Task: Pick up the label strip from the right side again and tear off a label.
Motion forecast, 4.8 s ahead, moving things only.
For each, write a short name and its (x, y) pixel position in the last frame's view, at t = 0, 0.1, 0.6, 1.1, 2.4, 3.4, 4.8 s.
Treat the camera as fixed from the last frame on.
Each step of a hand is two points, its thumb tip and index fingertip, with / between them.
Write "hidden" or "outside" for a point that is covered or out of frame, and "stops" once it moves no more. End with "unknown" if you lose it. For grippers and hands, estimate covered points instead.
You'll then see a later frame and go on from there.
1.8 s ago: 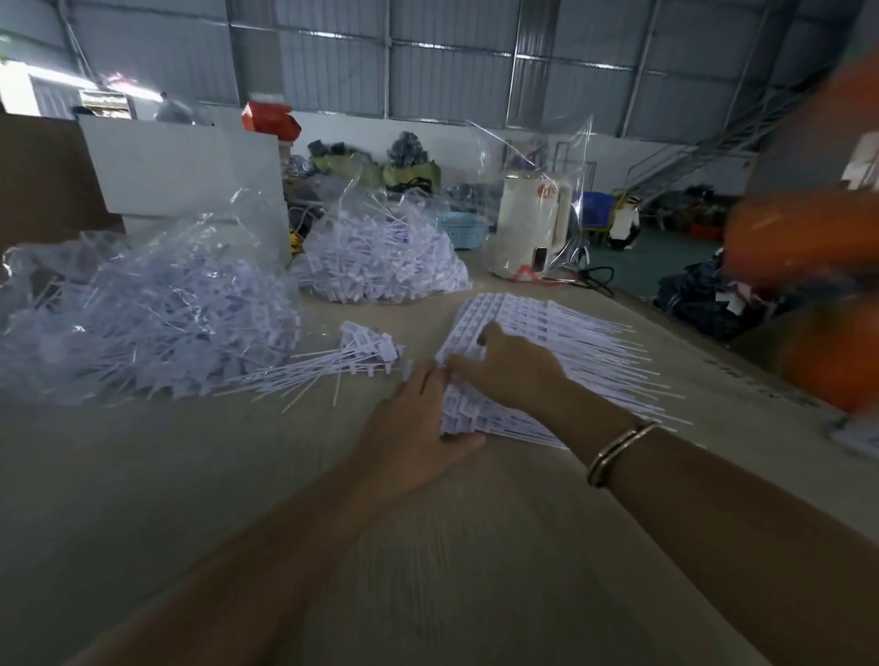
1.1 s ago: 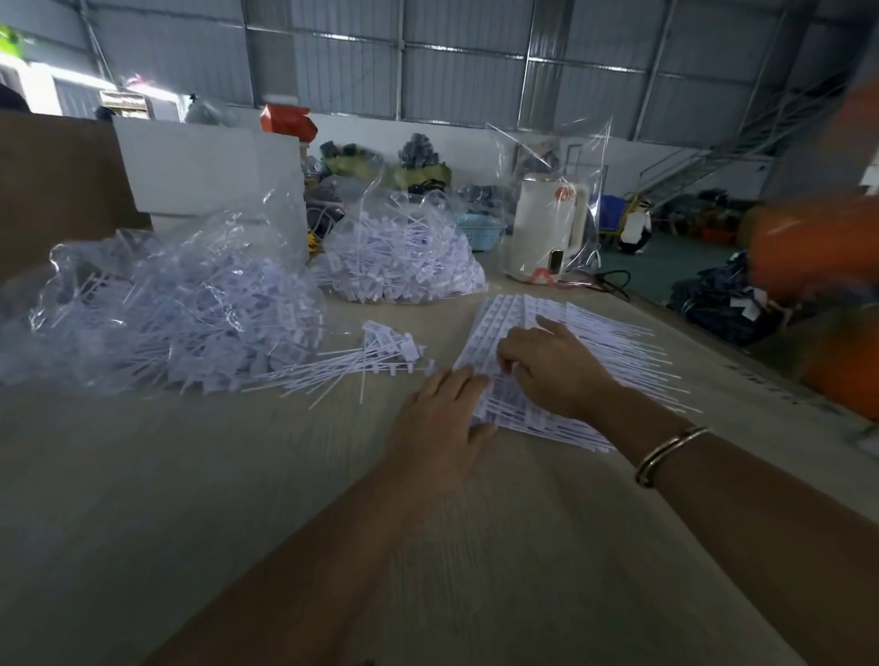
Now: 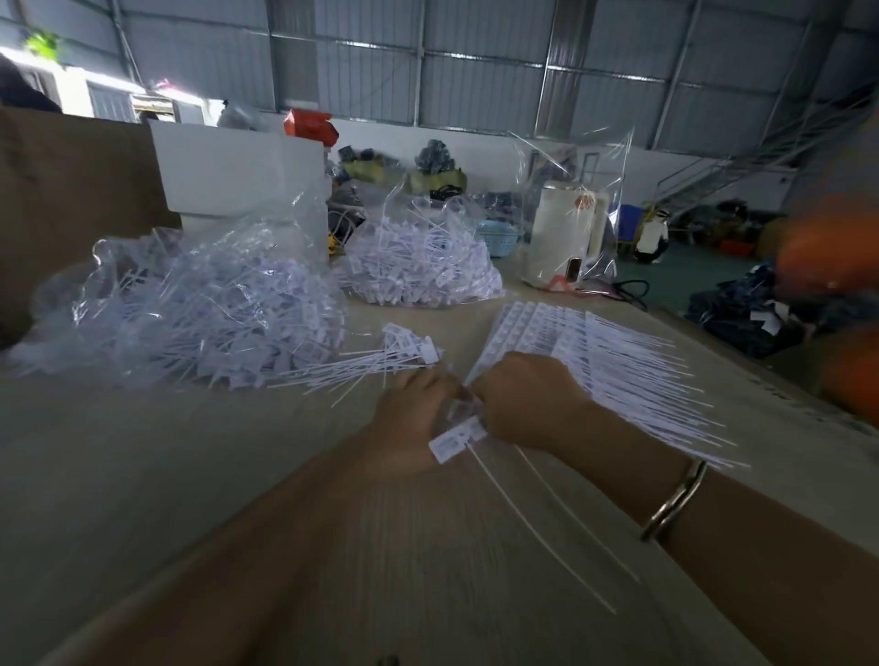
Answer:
white plastic label strip: (474, 412) (463, 411) (498, 352) (610, 437) (575, 461) (555, 465) (543, 459)
bunch of white plastic labels: hidden hidden hidden hidden (353, 445) (366, 484) (366, 484)
left hand: (473, 440)/(466, 402) (440, 431)/(439, 415) (478, 489)/(485, 393) (491, 385)/(509, 358) (371, 438)/(355, 449) (385, 435)/(379, 452) (383, 442)/(383, 448)
right hand: (472, 397)/(477, 396) (469, 390)/(469, 388) (508, 302)/(493, 310) (505, 416)/(490, 368) (421, 401)/(410, 421) (415, 430)/(420, 456) (410, 434)/(414, 439)

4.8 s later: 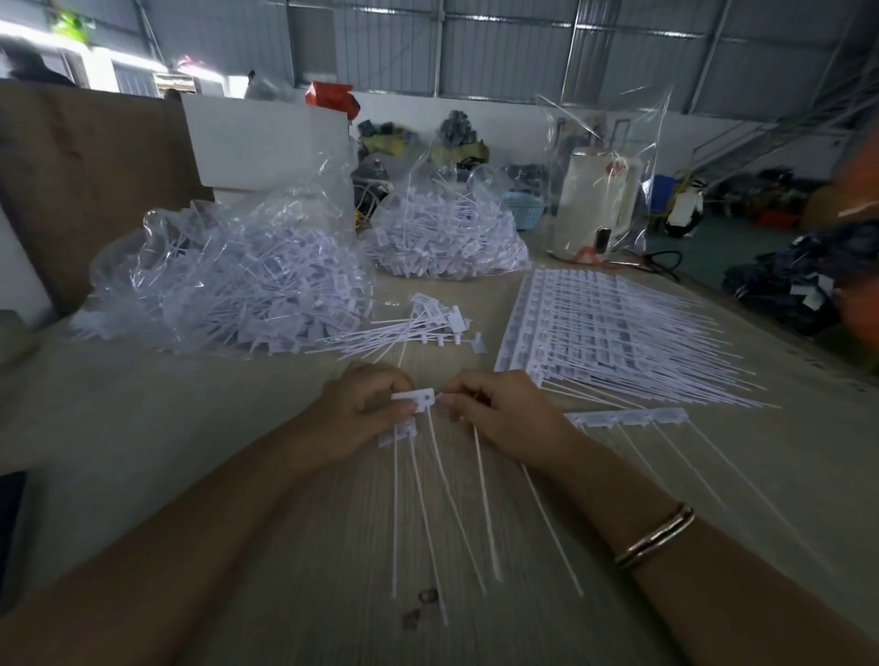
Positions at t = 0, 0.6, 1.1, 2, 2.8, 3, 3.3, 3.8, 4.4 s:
white plastic label strip: (570, 419) (553, 417) (571, 413) (537, 404) (507, 402) (505, 400) (518, 396) (484, 403) (474, 405)
left hand: (414, 402)/(414, 408) (399, 376)/(413, 384) (412, 395)/(407, 402) (404, 388)/(410, 391) (417, 398)/(408, 403) (418, 393)/(411, 402) (393, 384)/(405, 373) (430, 395)/(426, 405) (410, 378)/(425, 381)
right hand: (440, 394)/(444, 400) (413, 403)/(426, 379) (452, 386)/(454, 397) (456, 382)/(457, 393) (446, 402)/(451, 394) (450, 393)/(453, 403) (464, 395)/(469, 386) (457, 412)/(462, 394) (427, 408)/(442, 397)

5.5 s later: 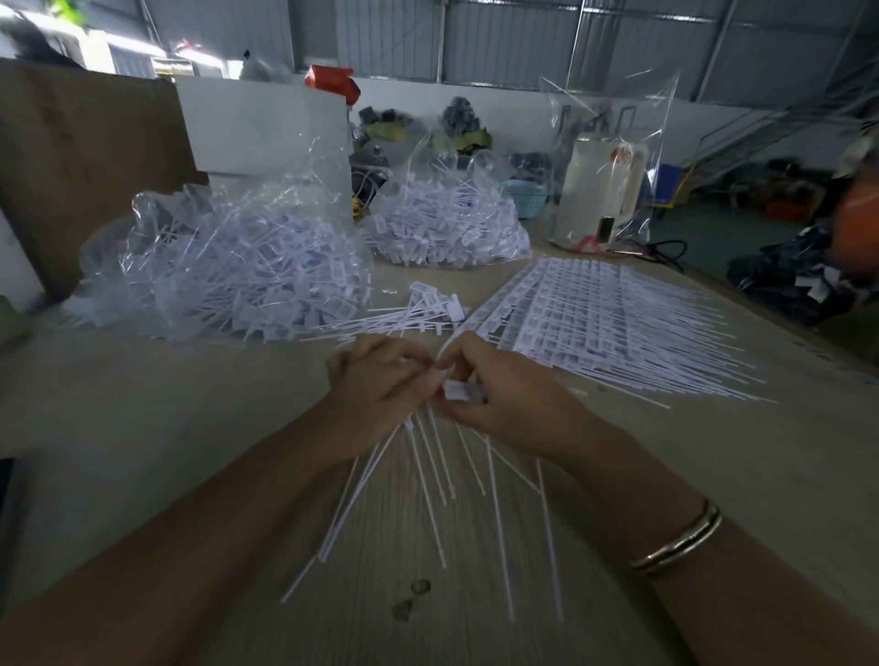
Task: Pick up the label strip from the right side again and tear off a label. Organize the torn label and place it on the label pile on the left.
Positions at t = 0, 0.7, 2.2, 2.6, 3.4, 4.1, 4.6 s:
bunch of white plastic labels: (409, 428) (409, 428) (403, 404) (393, 411) (380, 254) (404, 307) (404, 307)
white plastic label strip: (483, 310) (483, 310) (483, 310) (483, 310) (483, 310) (505, 293) (509, 297)
left hand: (441, 374)/(441, 382) (453, 390)/(449, 401) (408, 358)/(357, 406) (442, 412)/(388, 423) (341, 287)/(346, 274) (479, 336)/(470, 339) (497, 309)/(488, 324)
right hand: (429, 404)/(436, 363) (454, 401)/(447, 387) (431, 358)/(444, 337) (445, 399)/(422, 384) (520, 349)/(492, 342) (501, 362)/(474, 356) (503, 360)/(474, 338)

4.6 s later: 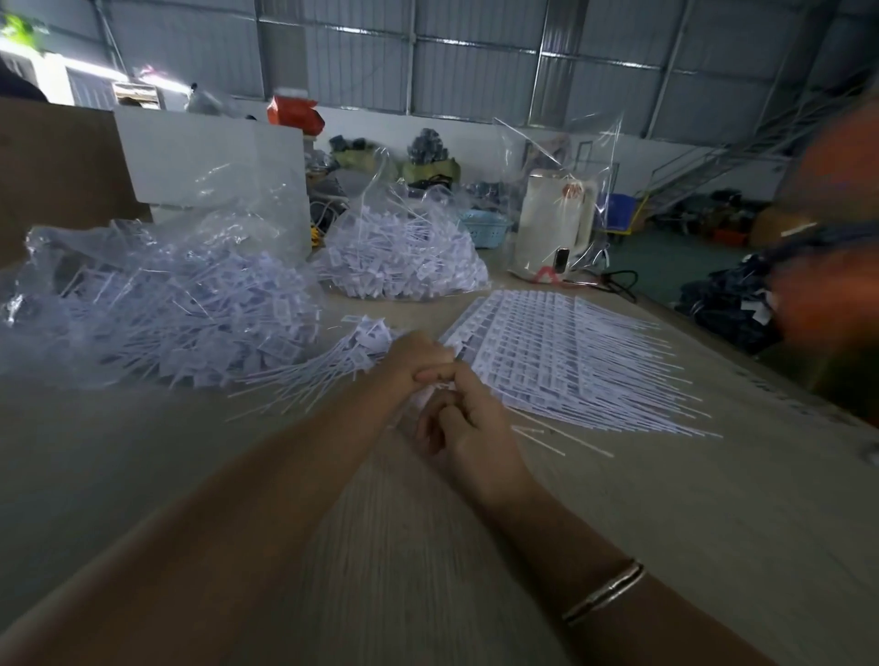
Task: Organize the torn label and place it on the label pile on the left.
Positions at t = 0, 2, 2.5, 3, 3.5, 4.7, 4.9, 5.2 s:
white plastic label strip: (453, 339) (378, 427) (444, 456) (466, 473) (446, 462) (451, 443) stops
white plastic label strip: (432, 360) (432, 360) (414, 401) (426, 404) (481, 277) (507, 259) (494, 338) (484, 351)
left hand: (447, 349)/(439, 363) (334, 453)/(349, 453) (327, 434)/(341, 443) (365, 460)/(359, 464) (337, 446)/(342, 452) (346, 446)/(343, 458) (346, 447)/(341, 461) (349, 445)/(350, 460)
right hand: (447, 408)/(414, 386) (352, 420)/(334, 356) (399, 416)/(422, 410) (397, 416)/(424, 369) (486, 218)/(505, 223) (525, 287)/(533, 285) (494, 332)/(514, 328) (463, 320)/(475, 318)

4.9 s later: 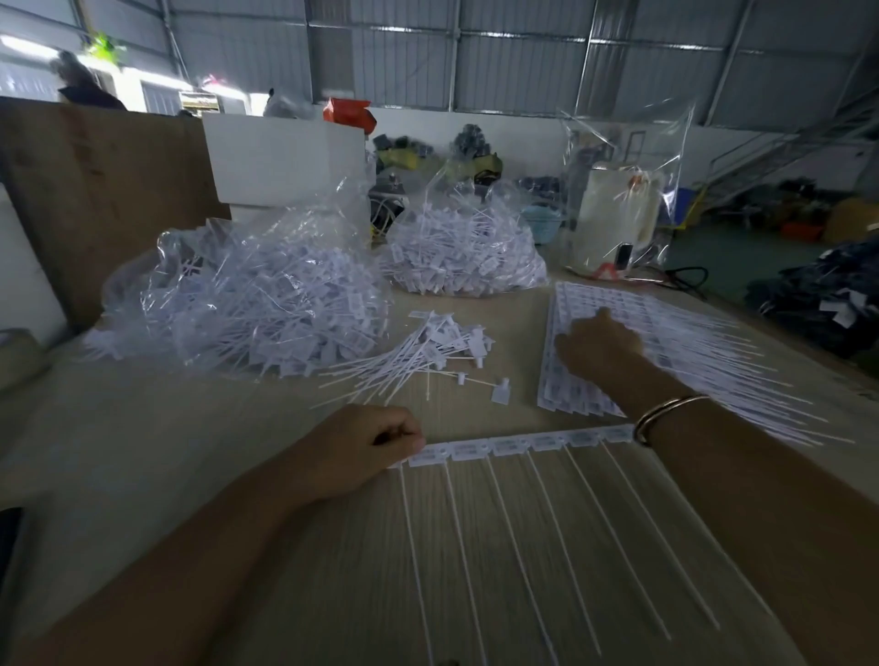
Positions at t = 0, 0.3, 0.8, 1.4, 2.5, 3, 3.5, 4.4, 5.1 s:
white plastic label strip: (543, 441) (548, 445) (590, 449) (585, 450) (581, 445) (638, 454) (560, 443) (535, 447) (550, 445)
bunch of white plastic labels: hidden hidden hidden hidden (414, 485) (427, 444) (419, 471) stops
left hand: (424, 440)/(421, 453) (428, 438)/(430, 453) (421, 438)/(410, 463) (426, 417)/(429, 428) (438, 433)/(438, 443) (423, 425)/(434, 423) (433, 431)/(427, 443) (430, 431)/(439, 437) (418, 427)/(439, 411)
right hand: (563, 330)/(581, 326) (536, 317)/(545, 315) (446, 443)/(451, 427) (420, 451)/(433, 409) (429, 454)/(438, 419) (494, 421)/(490, 413) (452, 450)/(459, 427) (459, 454)/(467, 432) (461, 442)/(463, 419)

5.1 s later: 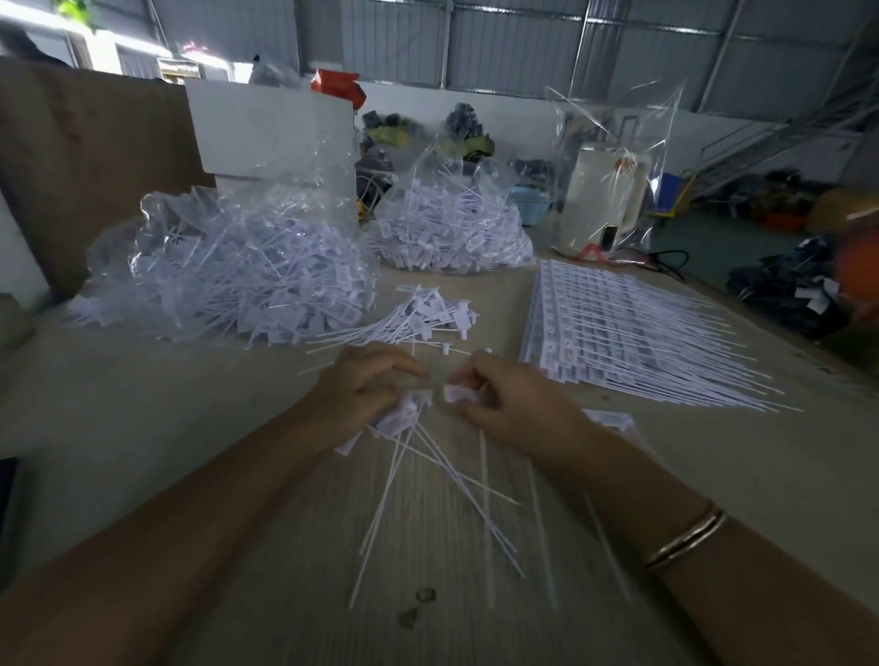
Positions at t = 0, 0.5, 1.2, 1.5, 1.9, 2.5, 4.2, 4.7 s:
white plastic label strip: (529, 405) (491, 401) (478, 396) (514, 380) (457, 402) (506, 377) hidden hidden
bunch of white plastic labels: (405, 423) (405, 423) (405, 423) (409, 419) (410, 433) (406, 412) (395, 421) (416, 364)
left hand: (405, 388)/(425, 374) (415, 392)/(420, 391) (415, 390)/(424, 400) (406, 385)/(412, 391) (424, 386)/(432, 389) (407, 381)/(405, 383) (426, 428)/(386, 425) (376, 375)/(380, 366)
right hand: (446, 402)/(448, 382) (442, 402)/(449, 398) (431, 404)/(443, 383) (473, 372)/(477, 384) (409, 407)/(422, 369) (482, 376)/(482, 387) (451, 453)/(419, 471) (515, 387)/(482, 370)

